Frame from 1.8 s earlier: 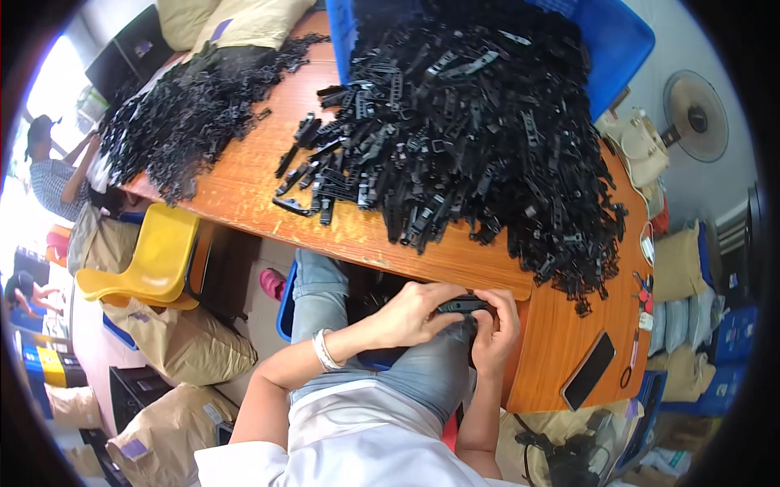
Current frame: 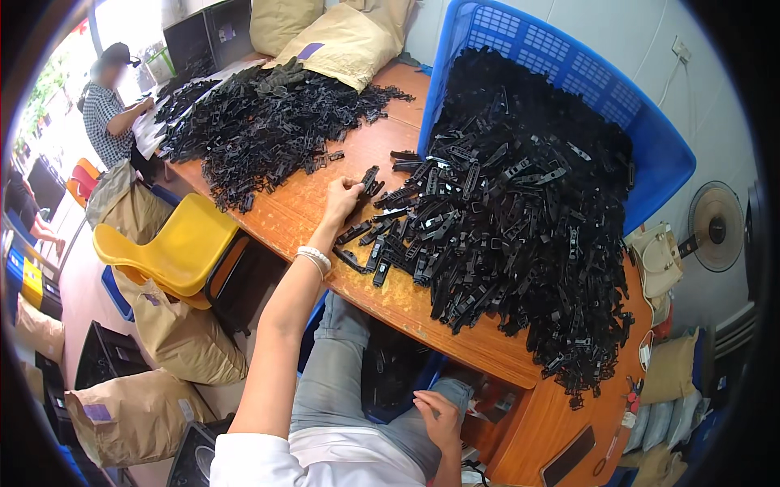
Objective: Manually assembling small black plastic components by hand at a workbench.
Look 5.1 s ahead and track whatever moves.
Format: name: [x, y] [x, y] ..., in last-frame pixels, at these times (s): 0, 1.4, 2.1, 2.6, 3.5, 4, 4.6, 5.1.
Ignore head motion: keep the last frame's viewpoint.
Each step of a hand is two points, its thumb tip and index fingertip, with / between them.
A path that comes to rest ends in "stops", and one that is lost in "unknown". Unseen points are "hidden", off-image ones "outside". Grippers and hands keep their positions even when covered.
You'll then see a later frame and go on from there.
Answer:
black plastic clip body: [368, 181] [438, 303] [466, 359] [472, 368] [499, 381] [490, 367] [473, 374] [463, 376]
small black rectangular buckle: hidden hidden [479, 349] [481, 367] hidden hidden hidden hidden
black perforated plastic strip: hidden hidden hidden hidden hidden [470, 349] [469, 371] hidden
left hand: [361, 184]/[359, 185] [438, 315]/[449, 300] [468, 367]/[470, 355] [466, 375]/[477, 356] [498, 302]/[484, 293] [454, 355]/[458, 340] [456, 377]/[466, 362] [473, 386]/[464, 385]
right hand: [420, 401]/[417, 393] [534, 366]/[541, 362] [498, 357]/[507, 356] [482, 380]/[487, 372] [500, 390]/[506, 383] [495, 374]/[495, 368] [487, 378]/[483, 380] [471, 386]/[477, 377]

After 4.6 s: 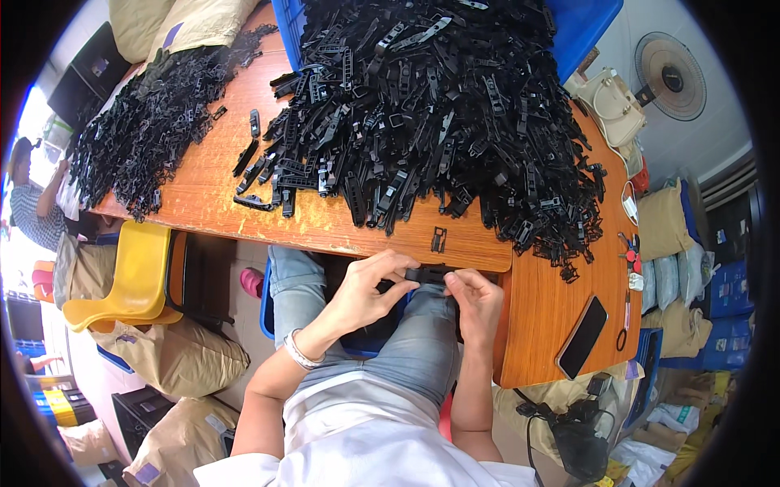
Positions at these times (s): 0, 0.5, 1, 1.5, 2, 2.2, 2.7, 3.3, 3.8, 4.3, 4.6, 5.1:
black plastic clip body: [429, 276] [417, 282] [415, 284] [414, 295] [408, 302] [400, 301] hidden hidden hidden hidden hidden hidden
thin black plastic lever: hidden hidden [353, 205] [400, 279] [406, 295] [400, 295] hidden hidden hidden hidden hidden hidden
left hand: [410, 286]/[412, 265] [432, 290]/[423, 292] [363, 207]/[350, 194] [394, 297]/[402, 272] [401, 317]/[406, 285] [396, 318]/[398, 287] [259, 156]/[260, 152] [254, 148]/[255, 150] [255, 157]/[241, 154] [267, 138]/[270, 132] [257, 140]/[262, 136] [280, 156]/[281, 150]
right hand: [447, 275]/[445, 279] [431, 290]/[435, 278] [430, 288]/[428, 276] [418, 298]/[424, 283] [414, 304]/[420, 281] [411, 303]/[414, 284] [417, 300]/[408, 291] [424, 310]/[414, 304] stops

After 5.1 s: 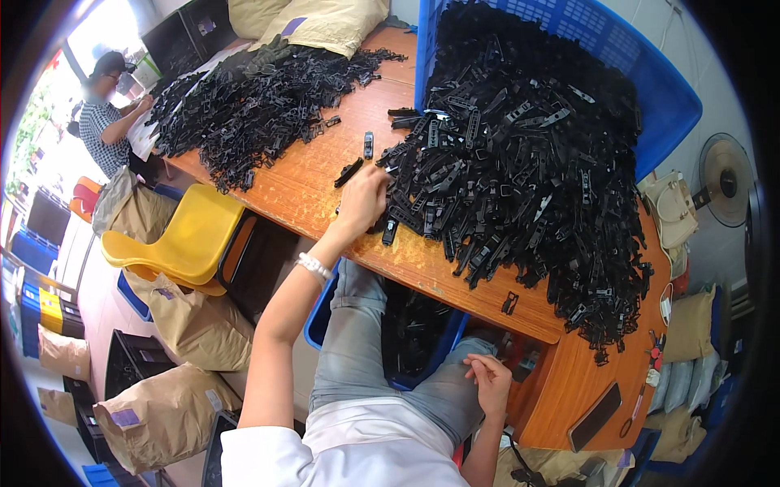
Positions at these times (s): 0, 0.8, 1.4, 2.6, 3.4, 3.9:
black plastic clip body: hidden [392, 158] [464, 302] [495, 335] [513, 322] [492, 320]
left hand: [387, 183]/[389, 178] [396, 172]/[394, 156] [458, 312]/[471, 289] [489, 311]/[493, 310] [507, 252]/[498, 255] [476, 296]/[480, 293]
right hand: [475, 360]/[468, 354] [499, 341]/[495, 334] [502, 315]/[505, 310] [498, 348]/[504, 338] [515, 335]/[519, 327] [502, 328]/[503, 322]

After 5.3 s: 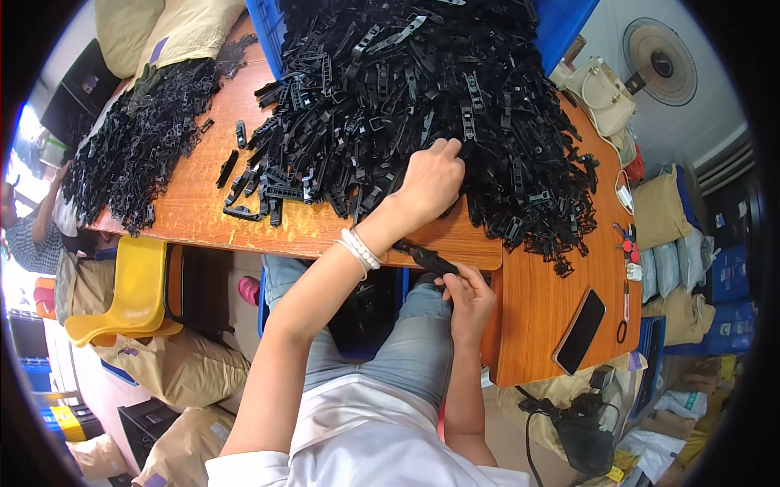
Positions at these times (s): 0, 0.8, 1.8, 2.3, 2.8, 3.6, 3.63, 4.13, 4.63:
black plastic clip body: [435, 262] [429, 272] [376, 308] hidden hidden hidden hidden hidden hidden
long black plastic piece: [227, 168] [227, 168] [227, 168] [227, 168] [227, 168] [249, 140] stops
long black plastic piece: [241, 214] [241, 214] [241, 214] [241, 214] [257, 213] [262, 219] stops
left hand: [457, 175]/[453, 170] [420, 274]/[424, 254] [388, 320]/[380, 292] [268, 225]/[238, 208] [275, 217]/[245, 194] [263, 154]/[257, 145] [261, 154]/[254, 145] [244, 153]/[243, 149] [326, 23]/[330, 20]
right hand: [447, 272]/[447, 261] [435, 280]/[438, 266] [408, 308]/[400, 294] [436, 253]/[441, 238] [443, 241]/[446, 226] stops

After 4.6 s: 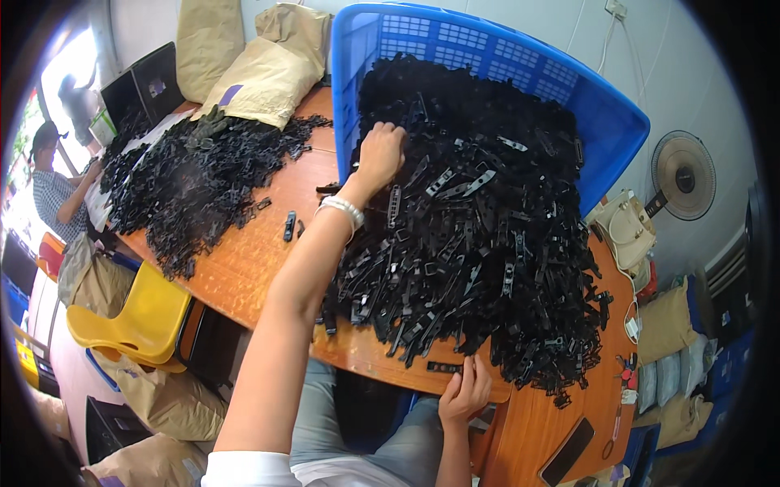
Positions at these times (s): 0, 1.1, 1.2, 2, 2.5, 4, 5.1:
black perforated plastic strip: [445, 368] [445, 368] [445, 368] [445, 368] [445, 368] [445, 368] [444, 404]
black plastic clip body: hidden [418, 404] [419, 404] [418, 415] [446, 415] [444, 411] [451, 404]
small black rectangular buckle: hidden hidden hidden hidden [507, 385] [449, 419] hidden
left hand: [399, 142]/[402, 139] [416, 413]/[424, 393] [415, 416]/[423, 396] [415, 423]/[420, 406] [439, 414]/[450, 400] [437, 422]/[447, 400] [431, 381]/[414, 405]
right hand: [461, 374]/[469, 359] [525, 376]/[531, 372] [527, 376]/[532, 371] [500, 375]/[505, 369] [511, 394]/[516, 387] [457, 418]/[461, 416] [461, 411]/[460, 409]

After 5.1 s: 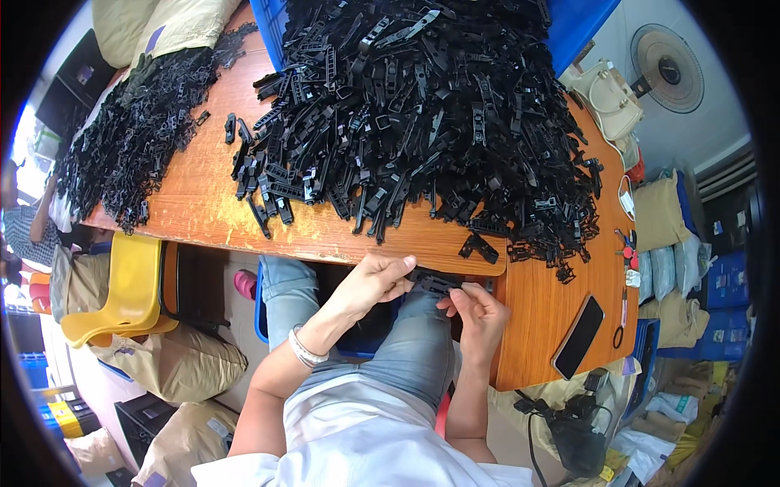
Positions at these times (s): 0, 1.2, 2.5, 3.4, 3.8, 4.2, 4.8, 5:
black plastic clip body: [439, 282] [463, 281] [434, 300] hidden hidden hidden hidden hidden
left hand: [411, 257]/[396, 290] [485, 236]/[481, 230] [426, 311]/[432, 276] [265, 121]/[263, 119] [296, 35]/[300, 32] [286, 38]/[283, 33] [277, 55]/[279, 52] [308, 137]/[319, 130]
right hand: [453, 290]/[451, 288] [472, 286]/[475, 276] [447, 302]/[454, 279] [422, 312]/[410, 302] [414, 314]/[405, 307] [415, 305]/[408, 299] [416, 309]/[409, 302] [420, 301]/[412, 291]

